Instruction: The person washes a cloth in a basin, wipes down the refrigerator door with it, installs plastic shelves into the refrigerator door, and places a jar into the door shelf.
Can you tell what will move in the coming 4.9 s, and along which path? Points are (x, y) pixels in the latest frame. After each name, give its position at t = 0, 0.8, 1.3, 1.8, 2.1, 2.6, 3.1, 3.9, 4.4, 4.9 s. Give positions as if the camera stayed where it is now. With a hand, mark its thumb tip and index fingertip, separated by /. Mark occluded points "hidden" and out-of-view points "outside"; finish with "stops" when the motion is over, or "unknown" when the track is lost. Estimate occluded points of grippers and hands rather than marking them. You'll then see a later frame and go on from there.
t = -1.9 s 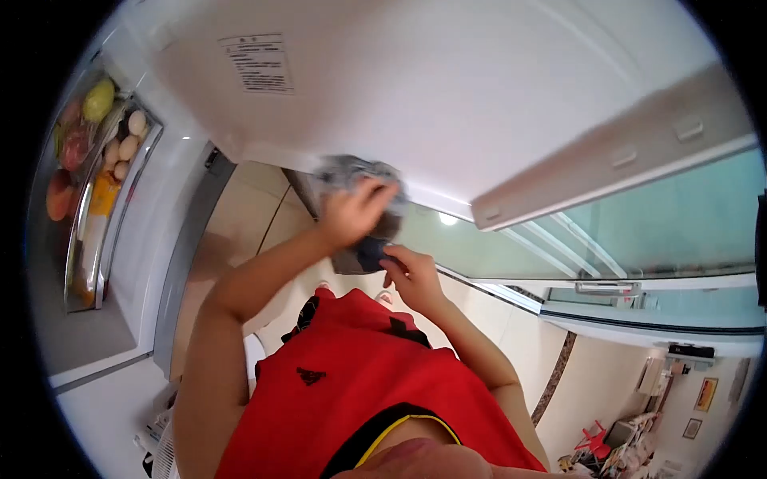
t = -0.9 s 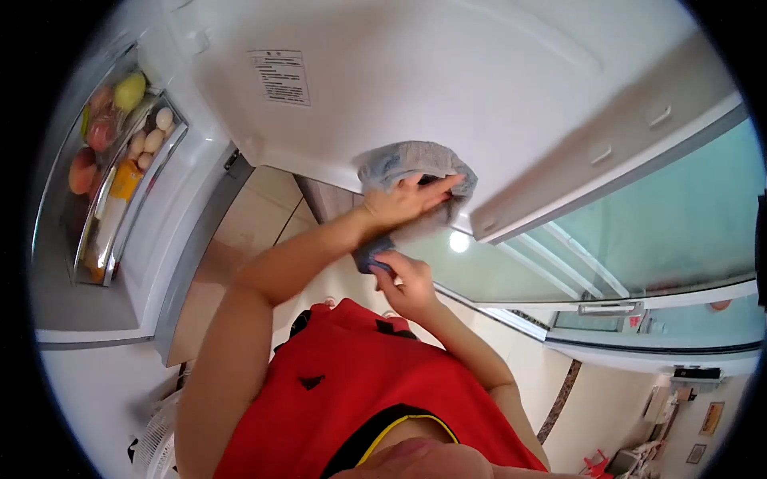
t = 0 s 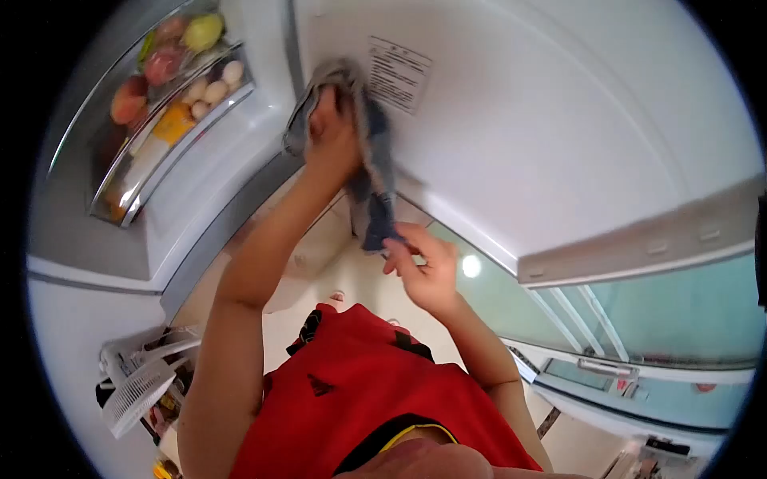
blue and gray checked cloth: (357, 144) (503, 286) (557, 335) (722, 365) hidden (542, 281) (668, 275) hidden (632, 273) (492, 316)
left hand: (358, 125)/(344, 87) (507, 268)/(510, 260) (528, 354)/(535, 356) (638, 391)/(664, 393) unknown
right hand: (393, 242)/(392, 230) (506, 344)/(510, 336) (582, 337)/(587, 328) unknown

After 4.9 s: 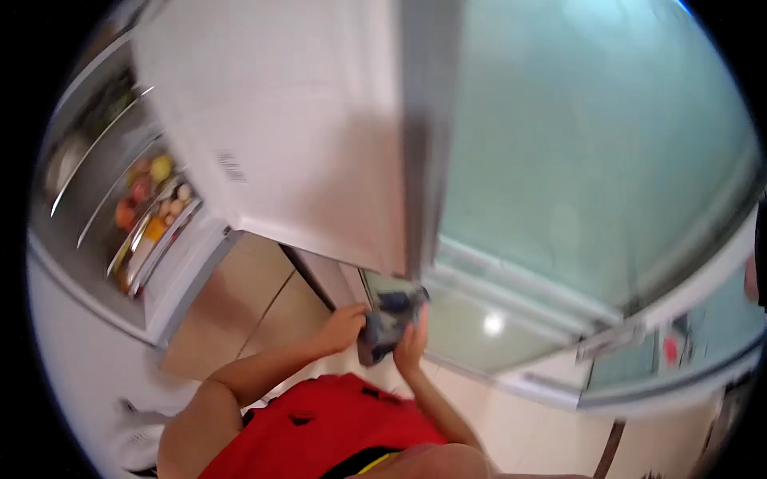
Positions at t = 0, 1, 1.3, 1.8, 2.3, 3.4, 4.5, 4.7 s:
blue and gray checked cloth: (388, 321) (112, 188) (132, 107) (149, 123) (172, 153) (129, 175) (219, 233) (232, 238)
left hand: (363, 323)/(368, 316) (108, 170)/(91, 161) (140, 46)/(133, 28) (154, 92)/(155, 74) (176, 132)/(174, 115) (111, 139)/(103, 136) (229, 218)/(213, 211) (236, 223)/(220, 218)
right hand: (409, 324)/(423, 305) (151, 243)/(147, 211) (132, 133)/(138, 102) (154, 162)/(154, 132) (187, 198)/(186, 170) (154, 184)/(149, 158) (221, 256)/(214, 231) (229, 260)/(221, 236)

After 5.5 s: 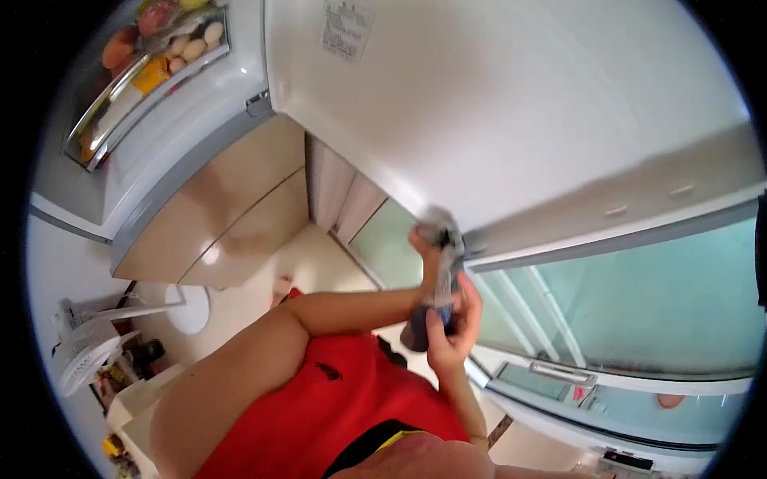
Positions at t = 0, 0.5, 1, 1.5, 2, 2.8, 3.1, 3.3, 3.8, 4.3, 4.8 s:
blue and gray checked cloth: (440, 273) hidden hidden hidden (569, 316) (429, 308) (427, 326) (488, 335) hidden (457, 263) (415, 253)
right hand: (431, 307)/(459, 271) (339, 58)/outside unknown

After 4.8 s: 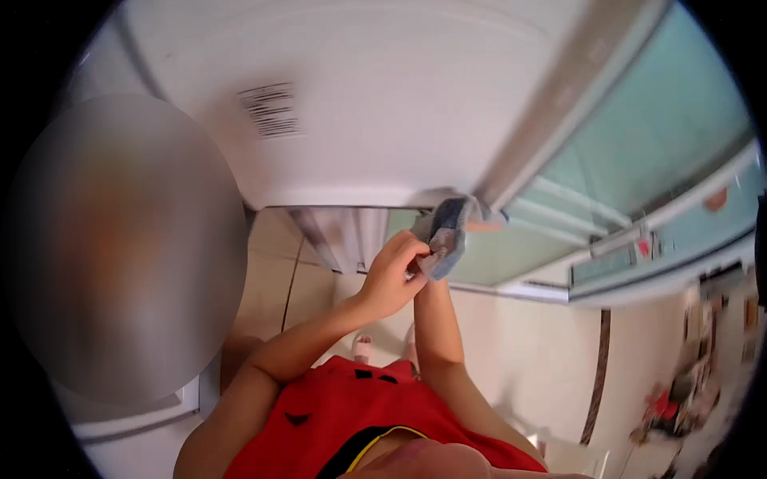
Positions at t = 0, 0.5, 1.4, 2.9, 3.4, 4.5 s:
blue and gray checked cloth: (446, 234) (257, 230) (493, 457) outside outside hidden
left hand: (424, 273)/(422, 257) (259, 270)/(246, 259) (523, 464)/(510, 463) outside outside outside/(301, 478)
right hand: (424, 219)/(448, 205) (237, 261)/(240, 246) outside outside outside (513, 387)/(505, 398)

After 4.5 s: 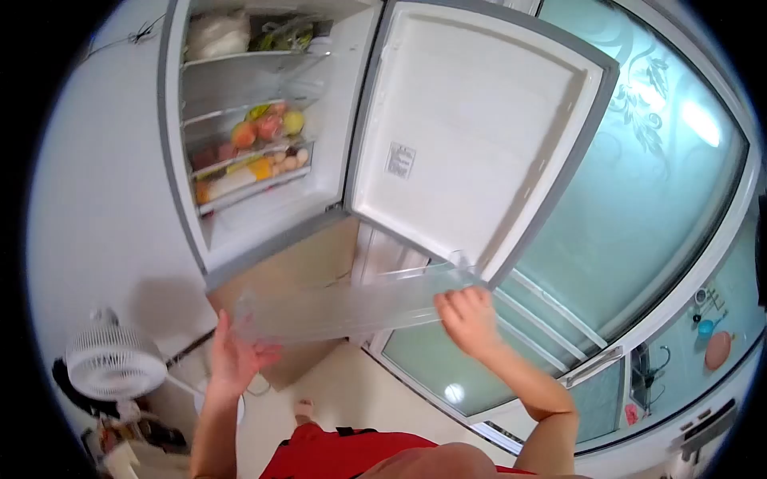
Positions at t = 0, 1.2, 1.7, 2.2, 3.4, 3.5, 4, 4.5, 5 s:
clear plastic door shelf: (354, 305) hidden hidden (468, 79) (477, 70) (477, 65) (470, 63) stops

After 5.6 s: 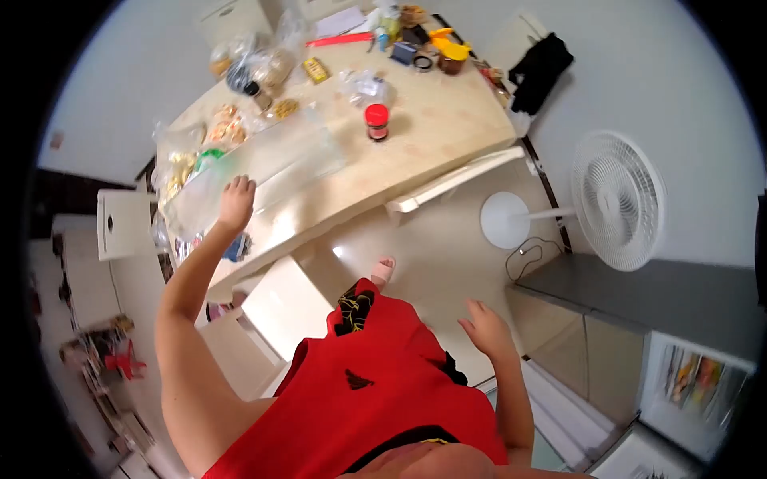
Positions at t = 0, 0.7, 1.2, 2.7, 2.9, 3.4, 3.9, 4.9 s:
clear plastic door shelf: (249, 174) outside outside outside outside outside outside hidden
left hand: (250, 197)/(253, 190) (572, 440)/(585, 442) (658, 465)/(665, 473) (663, 464)/(668, 471) (664, 459)/(667, 469) (660, 465)/outside (658, 461)/(660, 478) (408, 288)/(401, 264)
right hand: (462, 322)/(471, 297) outside outside outside outside outside outside (536, 390)/(546, 379)

